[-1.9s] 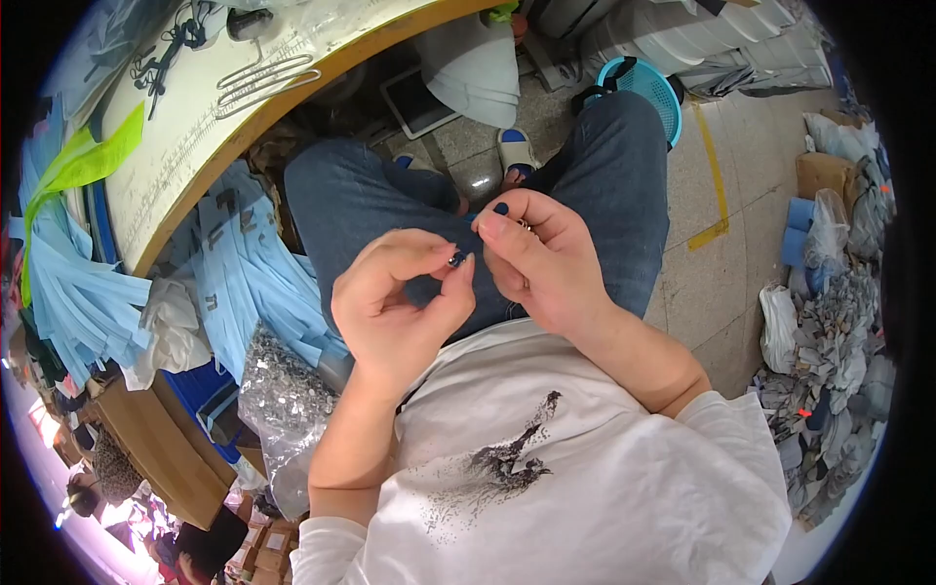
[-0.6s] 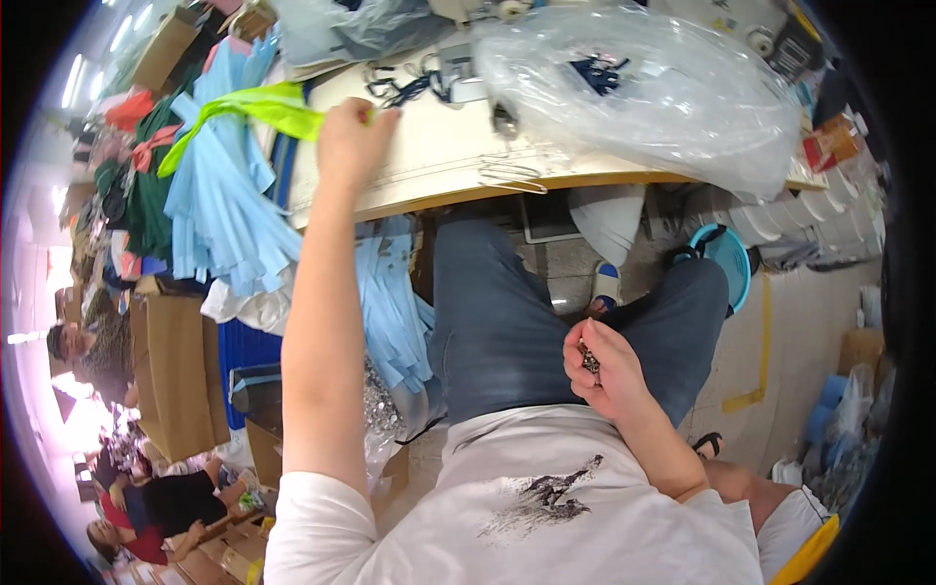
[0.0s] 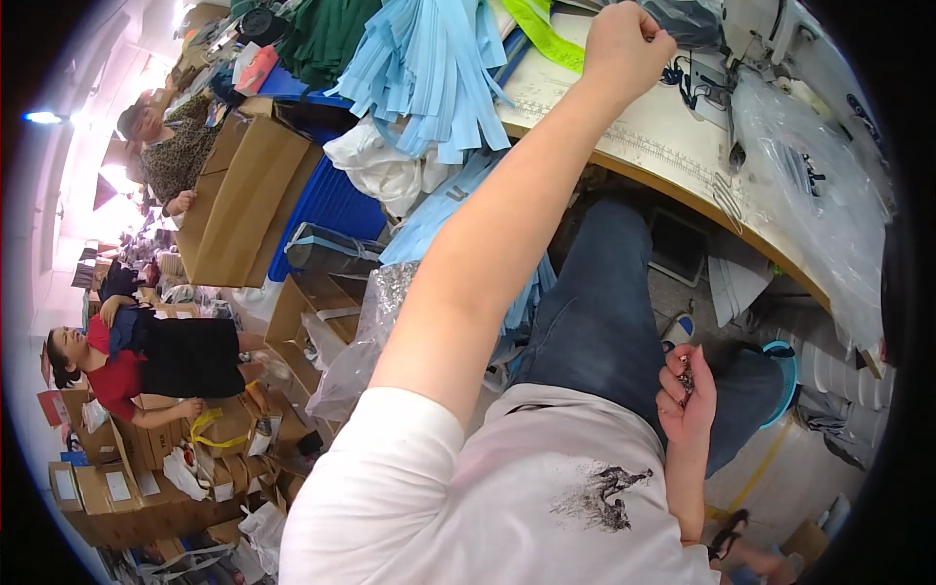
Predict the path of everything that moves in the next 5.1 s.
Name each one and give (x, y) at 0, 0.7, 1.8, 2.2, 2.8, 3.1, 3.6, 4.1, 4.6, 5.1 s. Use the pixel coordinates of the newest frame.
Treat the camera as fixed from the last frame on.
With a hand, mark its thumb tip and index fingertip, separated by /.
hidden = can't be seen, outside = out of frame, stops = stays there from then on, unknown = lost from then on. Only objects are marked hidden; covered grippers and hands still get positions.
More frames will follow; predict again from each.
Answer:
handful of small metal sliders: (686, 380) (671, 404) (696, 388) (706, 381) (705, 382) stops
left hand: (663, 37)/(647, 38) (678, 285)/(672, 273) (671, 349)/(676, 344) (660, 366)/(670, 354) (666, 355)/(667, 354) (665, 354)/(666, 352) (665, 359)/(677, 352) (667, 353)/(680, 348) (668, 358)/(677, 353) (663, 369)/(677, 351)
right hand: (698, 350)/(682, 351) (679, 358)/(659, 357) (716, 366)/(705, 361) (704, 363)/(688, 359) (699, 364)/(684, 357) (693, 362)/(682, 354) (684, 360)/(675, 352) (685, 361)/(673, 355) (686, 355)/(672, 357) (697, 355)/(683, 356)

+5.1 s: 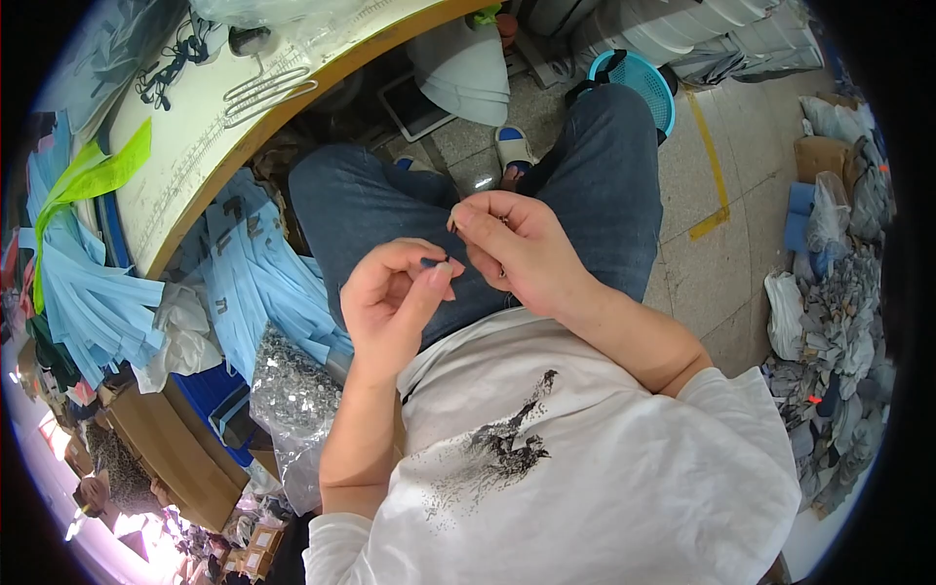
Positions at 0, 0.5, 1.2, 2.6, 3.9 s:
handful of small metal sliders: (501, 232) (500, 233) (481, 242) hidden (495, 249)
short navy fabric strip: (434, 260) (444, 252) hidden (452, 234) hidden
left hand: (443, 273)/(433, 244) (448, 268)/(435, 250) (420, 271)/(412, 256) (442, 270)/(433, 249) (170, 83)/(158, 83)
right hand: (462, 215)/(454, 231) (458, 233)/(444, 240) (436, 266)/(430, 256) (481, 192)/(473, 204) (473, 211)/(459, 224)

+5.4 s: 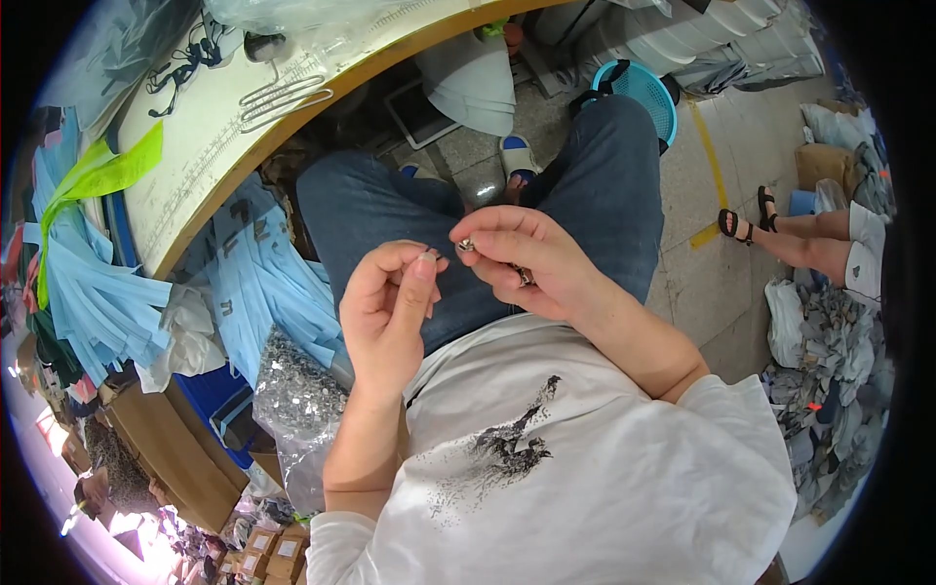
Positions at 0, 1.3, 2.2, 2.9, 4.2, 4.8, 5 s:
handful of small metal sliders: (524, 275) (515, 284) (499, 245) hidden (482, 245) (469, 249) hidden
short navy fabric strip: (434, 254) (448, 265) (449, 259) (432, 281) hidden (413, 260) (444, 251)
left hand: (427, 266)/(427, 251) (437, 271)/(439, 261) (447, 272)/(441, 250) (437, 280)/(427, 265) (439, 271)/(426, 265) (420, 263)/(409, 253) (440, 265)/(429, 251)
right hand: (485, 240)/(461, 235) (477, 258)/(456, 253) (464, 252)/(449, 251) (450, 234)/(446, 246) (446, 263)/(446, 257) (432, 267)/(428, 261) (470, 238)/(464, 245)

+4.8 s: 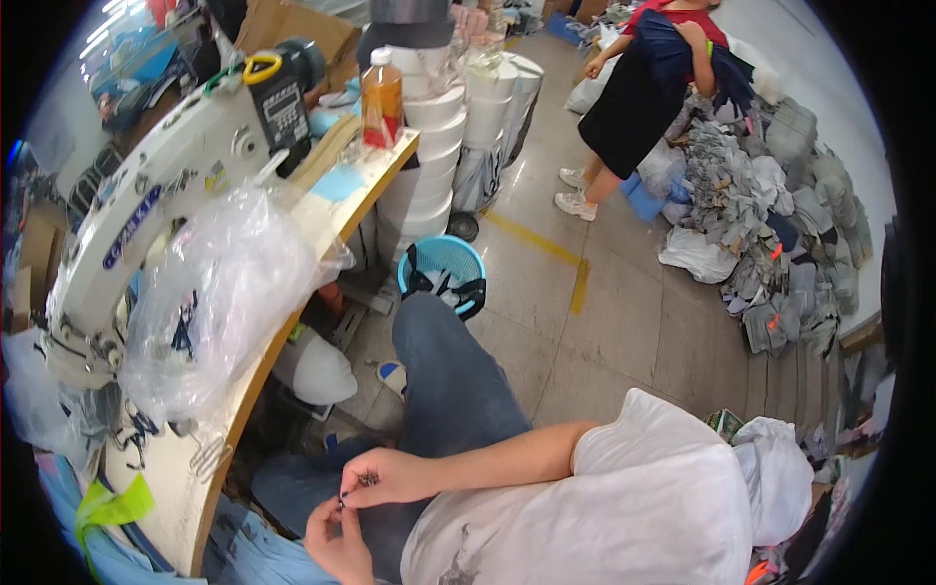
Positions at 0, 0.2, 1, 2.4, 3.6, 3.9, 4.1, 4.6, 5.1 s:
handful of small metal sliders: (367, 478) hidden hidden (392, 481) (376, 467) stops
left hand: (350, 501)/(339, 498) (361, 496)/(347, 492) (362, 517)/(346, 507) (118, 453)/(117, 452) (363, 502)/(349, 497) stops
right hand: (350, 501)/(349, 498) (358, 474)/(360, 479) (355, 468)/(353, 474) (361, 471)/(360, 487) (371, 482)/(367, 475) (372, 487)/(368, 476) (370, 493)/(366, 481) (364, 486)/(361, 480) (364, 487)/(361, 480)

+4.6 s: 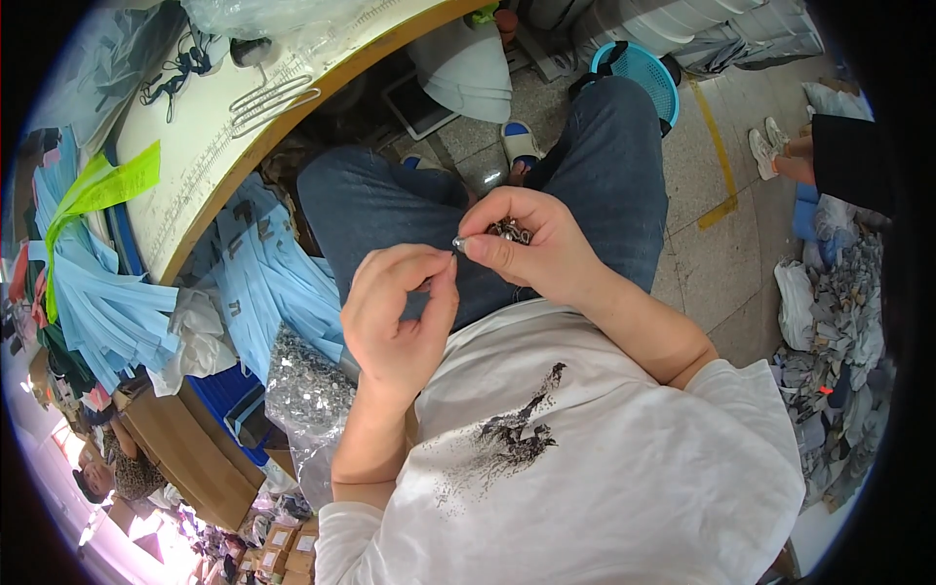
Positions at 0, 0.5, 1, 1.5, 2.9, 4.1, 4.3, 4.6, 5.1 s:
short navy fabric strip: (453, 252) (448, 243) (443, 235) (448, 244) (456, 238) (452, 240) (452, 235) (454, 232) (473, 217)
left hand: (447, 273)/(441, 262) (448, 275)/(449, 263) (446, 264)/(431, 246) (449, 263)/(441, 239) (450, 259)/(445, 236) (445, 252)/(433, 238) (440, 250)/(429, 237) (444, 254)/(431, 235) (463, 252)/(455, 227)
right hand: (473, 251)/(470, 239) (472, 251)/(472, 239) (467, 253)/(458, 232) (464, 250)/(456, 241) (476, 225)/(464, 229) (469, 246)/(475, 230) (471, 247)/(474, 237) (464, 240)/(457, 230) (479, 219)/(479, 218)

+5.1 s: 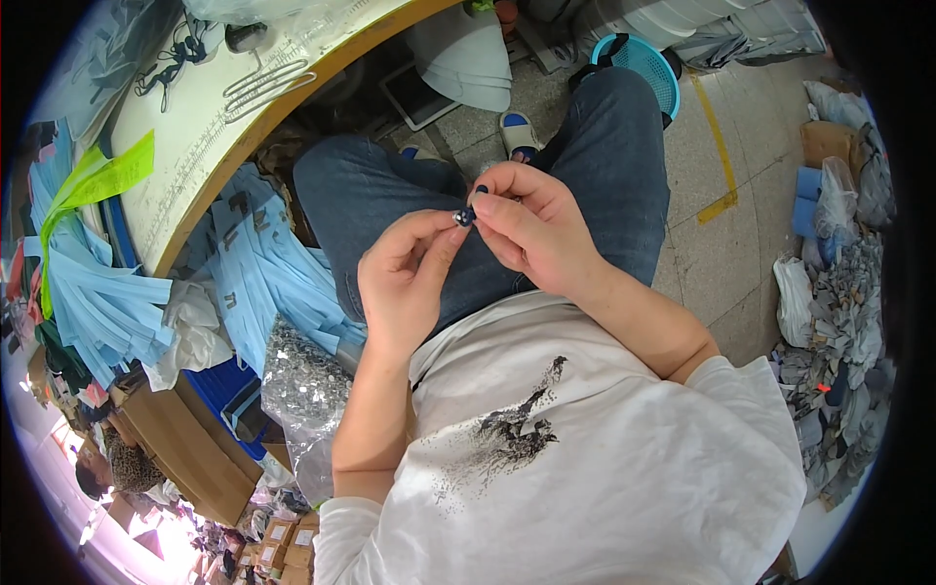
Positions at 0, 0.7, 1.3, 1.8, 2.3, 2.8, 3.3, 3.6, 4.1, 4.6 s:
handful of small metal sliders: hidden hidden (512, 238) (496, 248) (495, 258) (529, 247) (512, 247) (528, 265) hidden hidden
short navy fabric strip: (472, 205) (468, 217) (451, 235) hidden hidden hidden hidden hidden hidden hidden
short navy fabric strip: hidden hidden hidden hidden hidden (323, 210) (414, 228) (439, 235) (446, 240) (456, 236)
left hand: (462, 241)/(454, 215) (457, 245)/(444, 218) (446, 267)/(436, 234) unknown
right hand: (479, 206)/(479, 205) (484, 204)/(486, 207) (483, 193)/(484, 203) (475, 216)/(467, 226) (459, 223)/(450, 243) (483, 210)/(459, 220) (485, 203)/(460, 216) (481, 209)/(465, 222) (472, 220)/(462, 227) (470, 217)/(461, 224)

